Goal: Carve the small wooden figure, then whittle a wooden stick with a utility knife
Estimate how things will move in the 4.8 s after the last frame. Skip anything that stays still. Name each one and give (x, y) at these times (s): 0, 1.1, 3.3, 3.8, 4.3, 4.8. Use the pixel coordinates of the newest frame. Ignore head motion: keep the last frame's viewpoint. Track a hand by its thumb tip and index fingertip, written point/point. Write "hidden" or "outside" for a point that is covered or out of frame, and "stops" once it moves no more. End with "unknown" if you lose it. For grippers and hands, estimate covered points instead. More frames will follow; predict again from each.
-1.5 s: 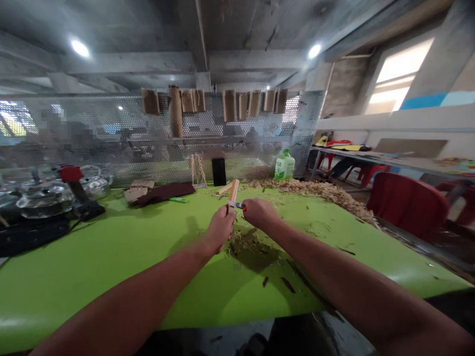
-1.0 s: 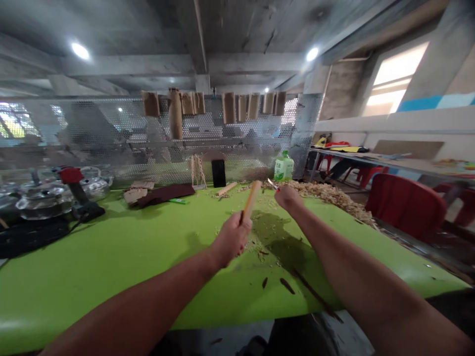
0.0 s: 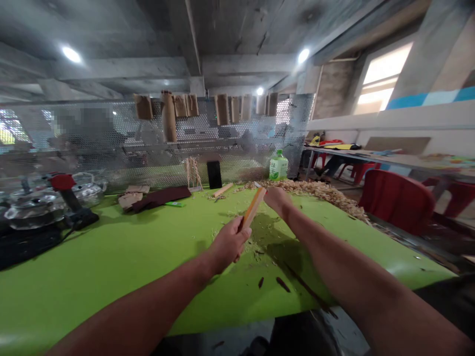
wooden stick: (250, 214) (260, 213) (244, 217) stops
red utility knife: (264, 192) (277, 188) (261, 204) stops
right hand: (265, 196)/(265, 198) (267, 190)/(267, 194) (252, 195)/(257, 200) stops

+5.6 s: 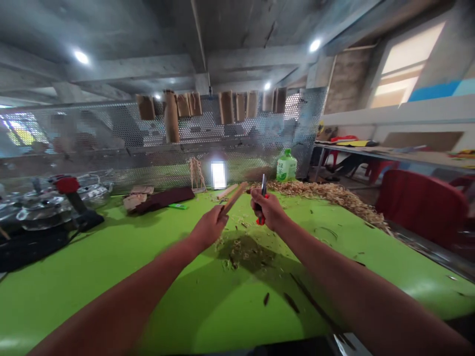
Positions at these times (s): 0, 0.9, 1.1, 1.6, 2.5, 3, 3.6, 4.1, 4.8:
wooden stick: (229, 205) (218, 209) (217, 212) (218, 210) (227, 214) (229, 215) (243, 220) (227, 217) (224, 218)
red utility knife: (262, 201) (263, 207) (264, 207) (250, 206) (243, 213) (245, 213) (272, 192) (245, 215) (259, 200)
left hand: (229, 218)/(228, 216) (221, 212)/(221, 217) (220, 213)/(221, 216) (218, 209)/(223, 211) (234, 221)/(231, 221) (233, 220)/(232, 227) (244, 229)/(243, 234) (233, 219)/(232, 225) (230, 221)/(230, 228)
right hand: (250, 191)/(251, 198) (248, 203)/(251, 202) (248, 202)/(252, 200) (239, 210)/(244, 212) (238, 217)/(242, 218) (247, 216)/(245, 217) (272, 199)/(270, 199) (246, 218)/(243, 219) (258, 202)/(256, 203)

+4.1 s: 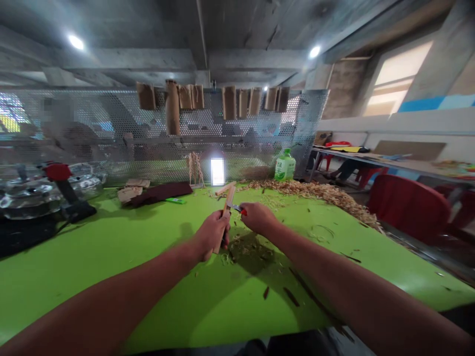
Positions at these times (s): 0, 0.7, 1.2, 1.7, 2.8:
wooden stick: (226, 212) (223, 213) (227, 209) (246, 211) (248, 213)
red utility knife: (243, 212) (257, 197) (245, 207) (279, 189) (272, 191)
left hand: (232, 214)/(231, 220) (229, 216)/(229, 223) (232, 216)/(230, 224) (246, 226)/(247, 232) (246, 227)/(247, 228)
right hand: (244, 215)/(241, 215) (256, 199)/(254, 200) (246, 209)/(246, 211) (277, 194)/(274, 195) (270, 198)/(268, 199)

